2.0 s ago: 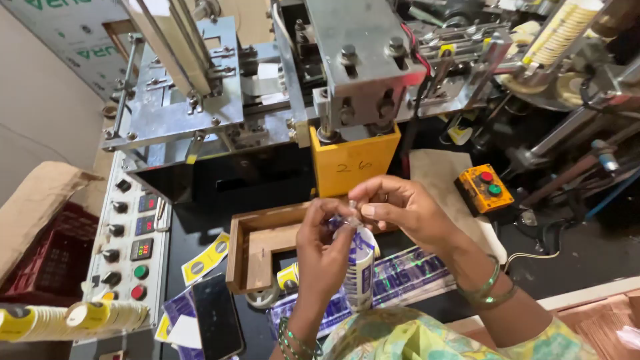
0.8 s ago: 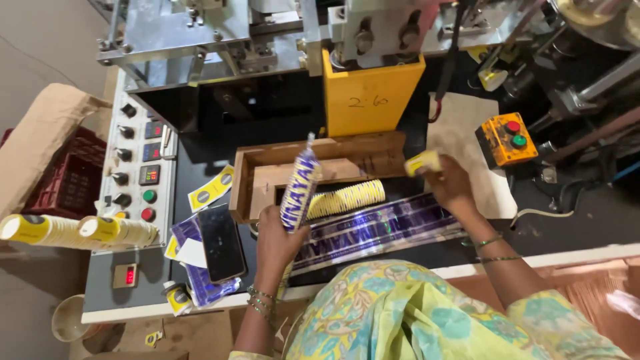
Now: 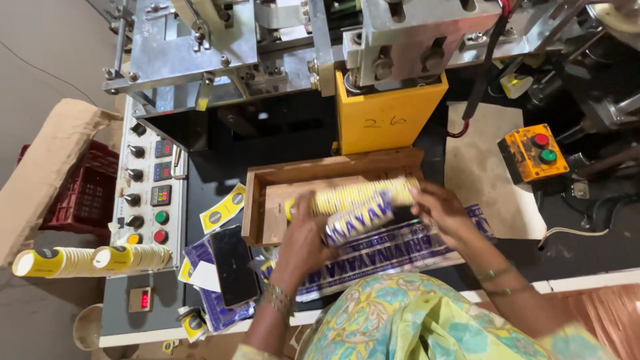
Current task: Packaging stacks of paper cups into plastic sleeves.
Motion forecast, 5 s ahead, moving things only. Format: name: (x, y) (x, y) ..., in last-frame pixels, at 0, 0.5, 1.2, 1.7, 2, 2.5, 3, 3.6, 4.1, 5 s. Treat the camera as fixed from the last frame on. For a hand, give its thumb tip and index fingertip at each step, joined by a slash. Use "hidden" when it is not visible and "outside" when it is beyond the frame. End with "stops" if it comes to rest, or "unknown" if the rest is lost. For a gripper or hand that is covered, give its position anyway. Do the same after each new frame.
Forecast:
sleeved pack of paper cups: (345, 225) (278, 229) outside hidden hidden hidden hidden hidden hidden hidden
long stack of yellow paper cups: (342, 199) (314, 184) (321, 175) stops
small stack of a few yellow cups: (404, 191) (370, 172) hidden hidden hidden hidden hidden hidden hidden hidden
clear plastic sleeve with purple print: (390, 250) (390, 250) (390, 250) (385, 242) (384, 240) (395, 246) (387, 216) (358, 235) (393, 218) (388, 236)
left hand: (340, 253)/(335, 223) (300, 225)/(291, 221) outside (334, 259)/(333, 254) (356, 255)/(355, 251) (324, 255)/(329, 244) (307, 233)/(307, 238) (365, 221)/(349, 232) (382, 209)/(381, 194) (341, 220)/(344, 223)
right hand: (413, 193)/(407, 194) (379, 178)/(379, 173) (432, 152)/(433, 146) (450, 208)/(454, 202) (435, 221)/(437, 215) (455, 211)/(451, 194) (486, 189)/(482, 185) (375, 224)/(375, 210) (396, 198)/(398, 202) outside

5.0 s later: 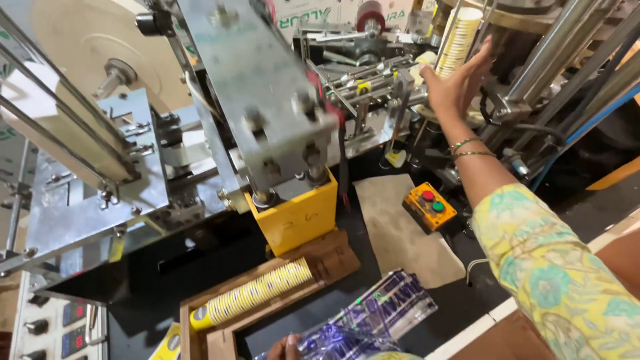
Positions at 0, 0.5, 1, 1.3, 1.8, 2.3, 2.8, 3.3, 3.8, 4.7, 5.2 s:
long stack of yellow paper cups: (251, 294) (251, 294) (251, 294) (251, 294) (251, 294) (254, 302) (251, 304) (286, 327) (308, 322) (288, 350) (294, 355)
clear plastic sleeve with purple print: (340, 335) (339, 336) (339, 338) (335, 342) (342, 338) (358, 335) (308, 336) (283, 357) (254, 290) (298, 323) (314, 320)
short stack of yellow paper cups: (457, 45) (444, 80) (426, 127) (360, 258) (319, 271) (314, 271) (340, 259) (343, 296) stops
right hand: (424, 67)/(493, 36) (438, 28)/outside (444, 164)/(503, 72) (350, 264)/(372, 243) (353, 265)/(348, 251) (326, 282)/(320, 258) (349, 266)/(346, 252) (324, 329)/(328, 302) (286, 310)/(260, 254) outside/(331, 342) (341, 331)/(348, 324)

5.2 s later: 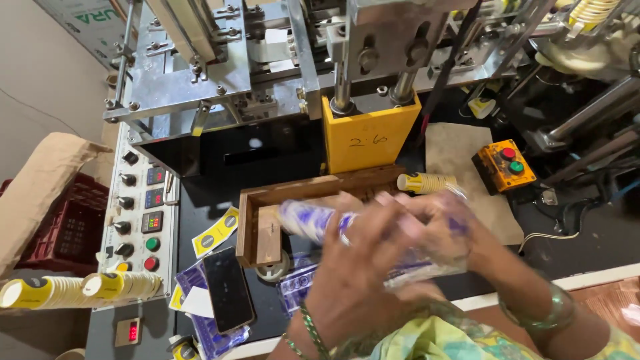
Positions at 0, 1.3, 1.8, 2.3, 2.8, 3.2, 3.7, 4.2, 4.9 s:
long stack of yellow paper cups: (360, 235) (379, 198) (403, 218) (395, 211) (381, 217) (382, 212) (393, 210) (380, 211) (280, 251)
clear plastic sleeve with purple print: (360, 235) (377, 199) (400, 219) (393, 212) (379, 218) (380, 213) (391, 211) (377, 212) (280, 251)
short stack of yellow paper cups: (427, 184) (427, 184) (427, 184) (427, 184) (427, 184) (427, 184) (427, 184) (427, 184) (352, 197)
left hand: (420, 285)/(422, 219) (358, 219)/(378, 207) (406, 227)/(405, 212) (385, 209)/(383, 194) (376, 201)/(374, 189) (363, 186)/(380, 176) (371, 187)/(379, 185) (371, 212)/(361, 179) (307, 259)/(296, 253)
right hand: (401, 236)/(408, 234) (430, 177)/(423, 164) (400, 194)/(392, 187) (396, 186)/(394, 179) (391, 212)/(399, 198) (384, 215)/(389, 197) (391, 201)/(405, 203) (414, 204)/(415, 215) (388, 205)/(394, 177)

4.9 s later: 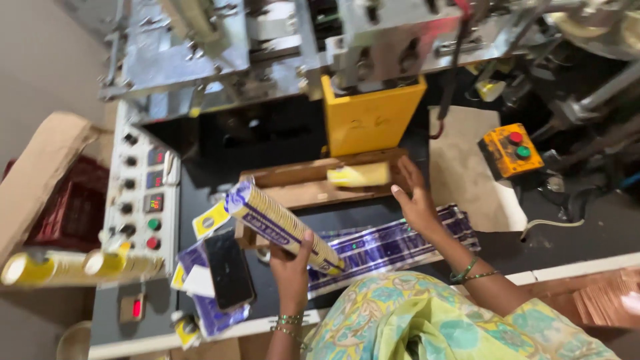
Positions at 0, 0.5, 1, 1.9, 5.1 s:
long stack of yellow paper cups: (283, 226) (310, 211) outside hidden hidden
clear plastic sleeve with purple print: (283, 226) (310, 211) outside hidden hidden
short stack of yellow paper cups: (359, 176) (289, 173) stops
clear plastic sleeve with purple print: (395, 245) (395, 245) (395, 245) (381, 239) (390, 239)
left hand: (309, 235)/(299, 229) (326, 226)/(321, 222) outside (353, 255)/(350, 249) (363, 258)/(356, 246)
right hand: (395, 188)/(403, 160) (357, 270)/(347, 232) (362, 280)/(351, 260) (422, 236)/(429, 233) outside

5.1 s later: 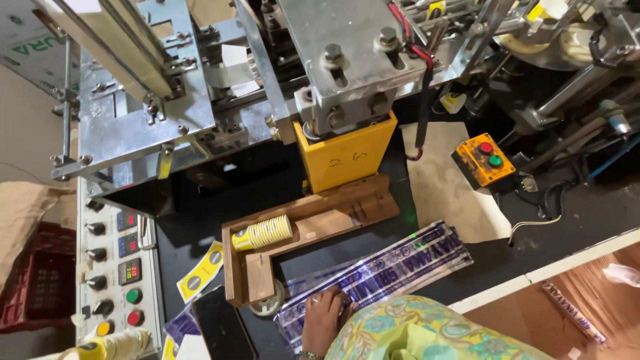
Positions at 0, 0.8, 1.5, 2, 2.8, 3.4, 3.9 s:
short stack of yellow paper cups: (550, 8) (322, 214) stops
right hand: (515, 14)/(512, 10) (545, 50)/(554, 31) (558, 10)/(564, 1) outside outside (556, 7)/outside (568, 3)/outside

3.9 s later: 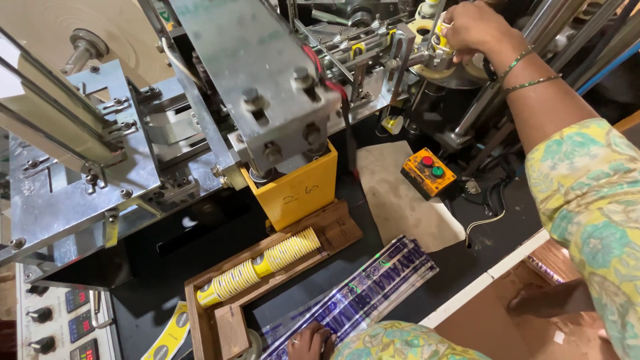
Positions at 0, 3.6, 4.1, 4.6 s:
right hand: (446, 31)/(444, 27) outside (466, 6)/outside (437, 114)/(433, 106)

